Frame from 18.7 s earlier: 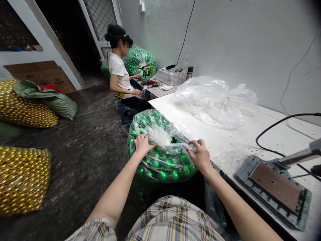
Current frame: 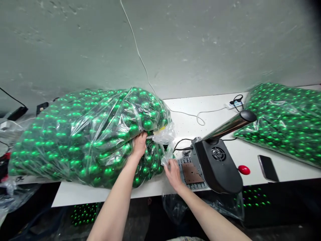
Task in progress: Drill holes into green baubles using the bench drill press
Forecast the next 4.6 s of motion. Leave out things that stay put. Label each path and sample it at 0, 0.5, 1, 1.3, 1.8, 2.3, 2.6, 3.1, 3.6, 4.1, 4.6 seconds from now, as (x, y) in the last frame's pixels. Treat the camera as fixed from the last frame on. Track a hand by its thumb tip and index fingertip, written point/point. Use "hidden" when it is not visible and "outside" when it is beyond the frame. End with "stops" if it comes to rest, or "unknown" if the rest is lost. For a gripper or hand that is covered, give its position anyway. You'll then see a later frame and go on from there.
large clear bag of green baubles: (95, 137) (94, 137) (99, 138) (99, 138) (97, 139) (101, 141) stops
left hand: (142, 140)/(147, 136) (164, 150)/(165, 145) (154, 151)/(159, 146) (158, 158)/(160, 158) (159, 162)/(161, 160) (162, 167)/(168, 160) (166, 166)/(169, 161) (170, 169)/(171, 167) (175, 162)/(173, 155) (173, 162)/(172, 156) (172, 164)/(174, 156)
right hand: (163, 162)/(165, 159) (154, 151)/(157, 148) unknown

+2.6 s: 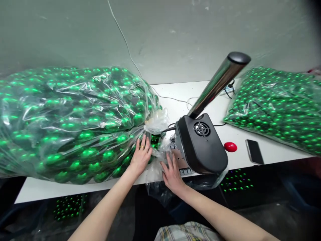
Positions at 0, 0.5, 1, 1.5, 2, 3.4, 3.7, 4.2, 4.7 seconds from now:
shiny green bauble: hidden hidden hidden hidden hidden hidden (149, 153) (173, 169) (176, 167)
left hand: (148, 154)/(152, 149) (153, 157)/(155, 155) (159, 149)/(157, 142) (157, 150)/(157, 144) (156, 151)/(160, 143) (147, 152)/(150, 143) (152, 156)/(152, 149) (173, 169)/(168, 161) (176, 170)/(171, 159)
right hand: (166, 173)/(160, 163) (190, 200)/(183, 202) (210, 214)/(204, 216) (201, 201)/(195, 203) (203, 166)/(198, 164) (149, 167)/(149, 151) (169, 185)/(162, 179) (233, 163)/(229, 158) (250, 145)/(242, 145)

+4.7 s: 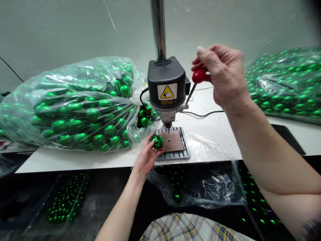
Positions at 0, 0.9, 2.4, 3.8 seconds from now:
shiny green bauble: (157, 141) (164, 149) (156, 139) (169, 138)
left hand: (155, 140)/(154, 134) (158, 145)/(161, 141) (152, 135)/(152, 132) (173, 141)/(167, 132)
right hand: (199, 49)/(197, 60) (169, 156)/(173, 141) (194, 45)/(188, 67) (188, 51)/(196, 74)

